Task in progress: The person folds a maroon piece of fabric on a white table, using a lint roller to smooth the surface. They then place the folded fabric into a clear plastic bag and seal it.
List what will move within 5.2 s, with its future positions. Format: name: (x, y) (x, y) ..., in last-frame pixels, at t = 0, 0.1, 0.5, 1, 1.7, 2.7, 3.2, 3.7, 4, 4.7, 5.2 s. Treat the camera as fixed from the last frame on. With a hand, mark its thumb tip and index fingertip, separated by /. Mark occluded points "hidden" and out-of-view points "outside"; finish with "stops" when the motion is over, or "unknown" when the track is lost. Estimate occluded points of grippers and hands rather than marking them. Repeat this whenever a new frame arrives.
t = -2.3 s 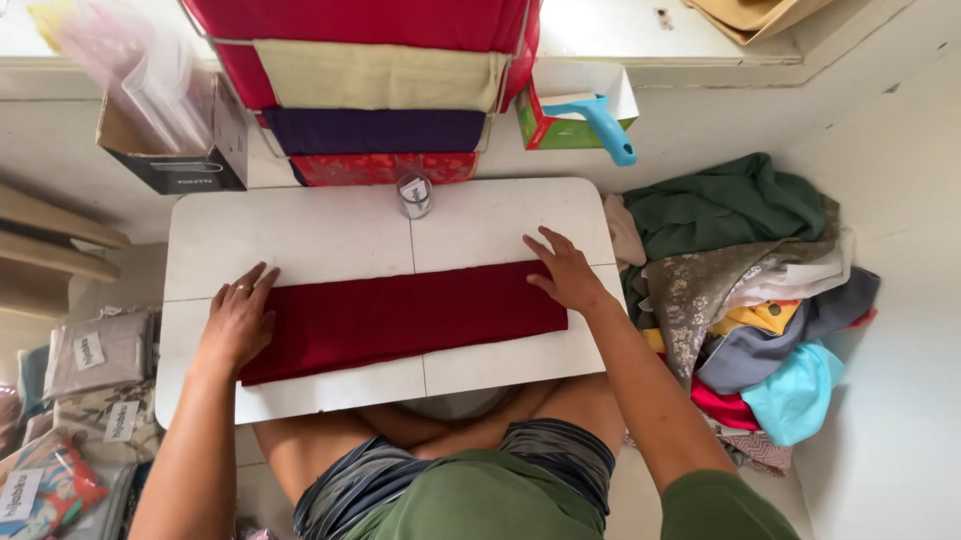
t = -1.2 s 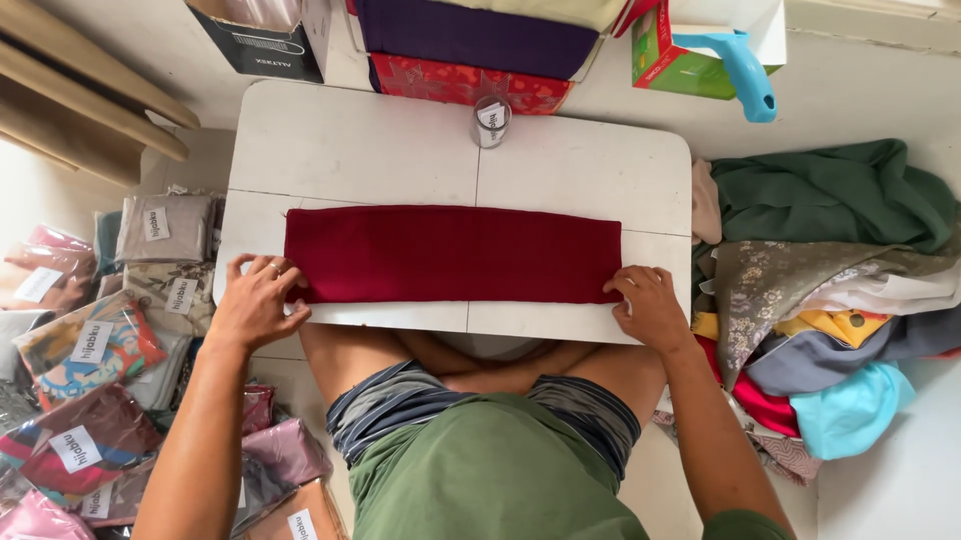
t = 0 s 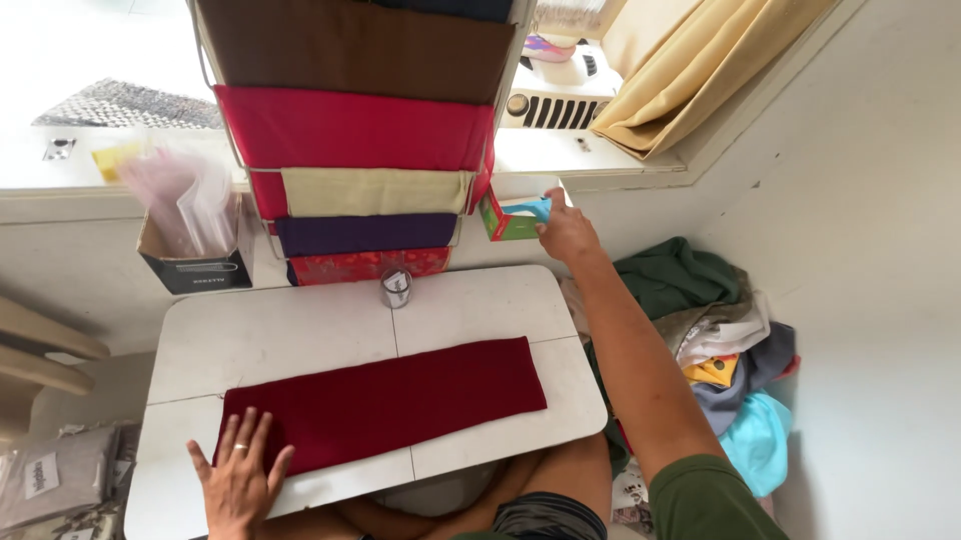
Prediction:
blue lint roller: (532, 208) (536, 204) (467, 377) (506, 357) (461, 378) (383, 399) (254, 425) (236, 430) (238, 461) (510, 383) (520, 379)
left hand: (294, 453)/(267, 411) (289, 447)/(258, 414) (284, 436)/(251, 416) (282, 439)/(250, 426) (289, 506)/(255, 460) (269, 457)/(238, 418) (225, 434)/(203, 402) (216, 382)/(195, 358) (230, 369)/(233, 349) (263, 467)/(270, 439) (280, 453)/(274, 444)
right hand: (541, 225)/(547, 199) (551, 225)/(556, 190) (494, 379)/(486, 367) (536, 360)/(517, 347) (483, 372)/(465, 364) (410, 392)/(390, 387) (286, 415)/(257, 415) (268, 426)/(240, 422) (266, 461)/(240, 456) (542, 380)/(517, 374) (550, 372)/(526, 371)

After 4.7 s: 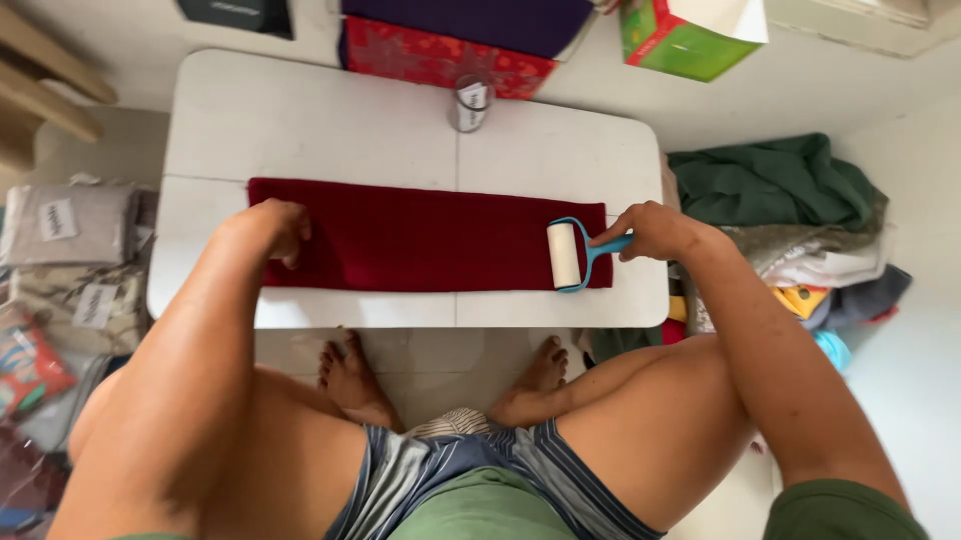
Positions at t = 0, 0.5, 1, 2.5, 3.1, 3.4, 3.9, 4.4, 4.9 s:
maroon fabric: (432, 239) (432, 239) (432, 239) (441, 242) (441, 242) (458, 239) (503, 241) (472, 245) (461, 244)
blue lint roller: (578, 252) (593, 250) (596, 254) (746, 42) stops
left hand: (292, 270)/(301, 243) (312, 261)/(306, 249) (339, 248)/(324, 244) (336, 240)/(337, 229) (407, 217)/(387, 193) (506, 219)/(473, 185) (552, 197)/(554, 196) (424, 212)/(413, 204) (399, 199)/(384, 185)
right hand: (622, 258)/(595, 244) (637, 252)/(607, 244) (634, 254)/(625, 246) (589, 204)/(615, 185) (582, 217)/(595, 212) (611, 208)/(628, 196) (628, 183)/(653, 158) (517, 187)/(530, 158) (512, 214)/(514, 197)

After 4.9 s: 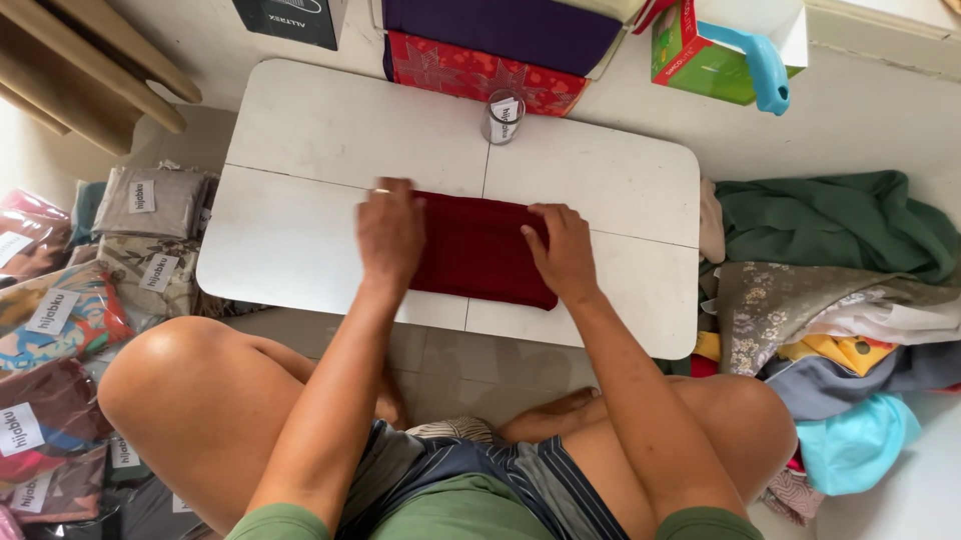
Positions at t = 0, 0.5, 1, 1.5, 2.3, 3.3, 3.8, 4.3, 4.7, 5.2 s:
blue lint roller: (758, 62) (758, 62) (758, 62) (747, 16) (476, 217) (411, 201) (530, 224) (570, 233) (561, 239) (484, 255)
left hand: (420, 201)/(407, 187) (480, 274)/(474, 210) (464, 216)/(464, 184) (410, 238)/(425, 212) (396, 229)/(403, 208) (377, 217)/(378, 201) (398, 248)/(412, 235) (408, 265)/(416, 211) (398, 274)/(415, 206) (383, 239)/(408, 199)
right hand: (525, 224)/(530, 208) (495, 264)/(513, 210) (816, 15)/(769, 73) (747, 79)/(784, 34) (512, 221)/(491, 205) (448, 210)/(430, 189) (572, 234)/(546, 210) (611, 247)/(589, 220) (602, 254)/(578, 229) (519, 264)/(501, 241)

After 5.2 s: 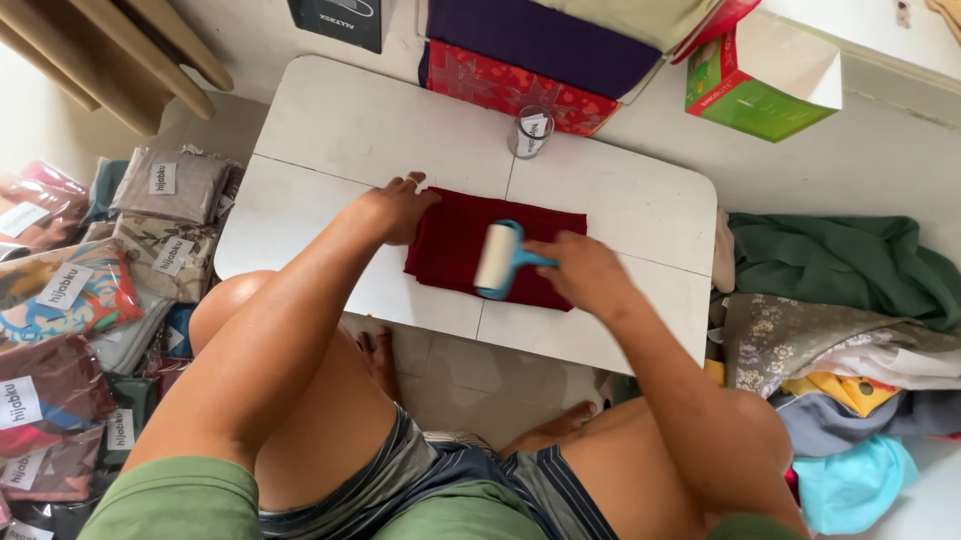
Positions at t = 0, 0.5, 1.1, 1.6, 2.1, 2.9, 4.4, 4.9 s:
blue lint roller: (508, 260) (453, 248) (472, 254) (592, 273) (557, 285) (571, 250) (466, 238) (555, 270)
left hand: (407, 236)/(434, 198) (393, 222)/(419, 192) (425, 247)/(429, 201) (455, 229)/(461, 211) (435, 278)/(448, 221) (439, 242)/(441, 206) (411, 218)/(412, 181) (430, 247)/(449, 203)
right hand: (543, 271)/(526, 247) (486, 257)/(464, 232) (509, 274)/(491, 248) (627, 289)/(623, 265) (580, 295)/(587, 286) (610, 260)/(593, 239) (507, 245)/(482, 226) (599, 283)/(573, 261)

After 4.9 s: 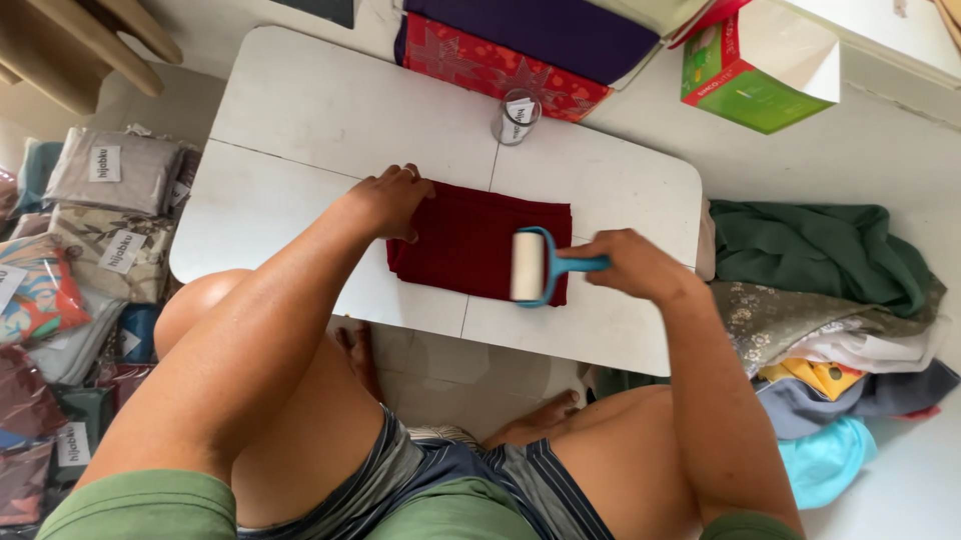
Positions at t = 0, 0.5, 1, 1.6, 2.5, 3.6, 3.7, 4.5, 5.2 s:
blue lint roller: (542, 266) (703, 129) (786, 87) (786, 87) (786, 87) (816, 62) (879, 12) (508, 219) (426, 204)
left hand: (411, 242)/(429, 194) (434, 209)/(443, 167) (432, 234)/(451, 182) (427, 238)/(453, 210) (436, 231)/(452, 215) (415, 231)/(429, 203) (415, 247)/(424, 209) (410, 255)/(418, 203) (392, 211)/(397, 171)
right hand: (588, 280)/(562, 256) (735, 187)/(759, 134) (772, 101)/(891, 42) (556, 239)/(545, 222) (543, 279)/(543, 259) (837, 96)/(895, 52) (891, 109)/(946, 35) (542, 224)/(530, 204) (457, 209)/(442, 196)

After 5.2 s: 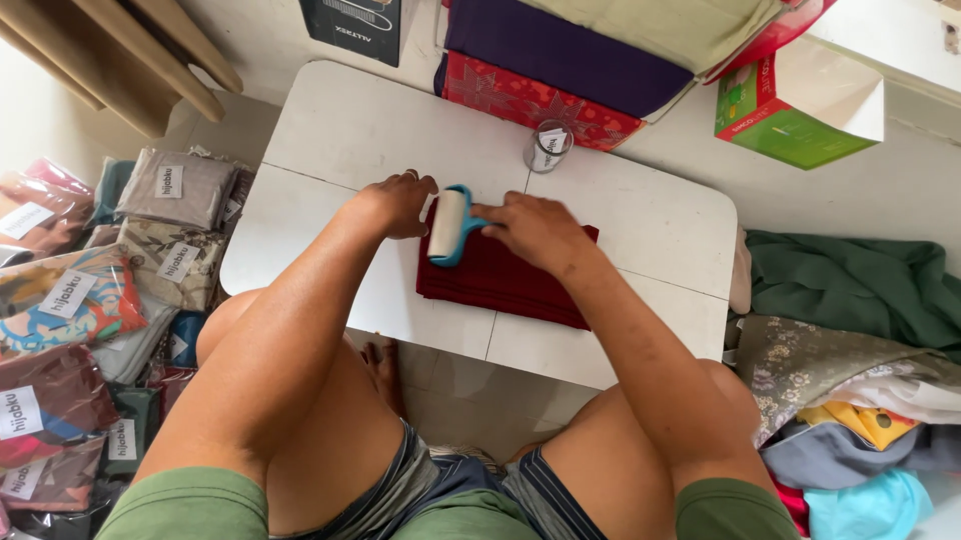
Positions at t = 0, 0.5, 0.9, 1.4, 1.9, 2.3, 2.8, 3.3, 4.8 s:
blue lint roller: (456, 225) (504, 240) (574, 250) (614, 260) (488, 266) (468, 265) (551, 283) (582, 303) (548, 255)
left hand: (423, 231)/(430, 192) (439, 252)/(443, 226) (428, 264)/(439, 214) (441, 272)/(438, 226) (412, 240)/(438, 194) (412, 245)/(438, 211) (423, 266)/(441, 237) (417, 270)/(441, 236) (424, 260)/(426, 248)
right hand: (486, 231)/(472, 218) (532, 244)/(515, 230) (604, 259)/(590, 238) (645, 275)/(633, 250) (515, 273)/(499, 257) (496, 274)/(479, 256) (588, 300)/(571, 275) (618, 313)/(612, 302) (580, 263)/(565, 251)

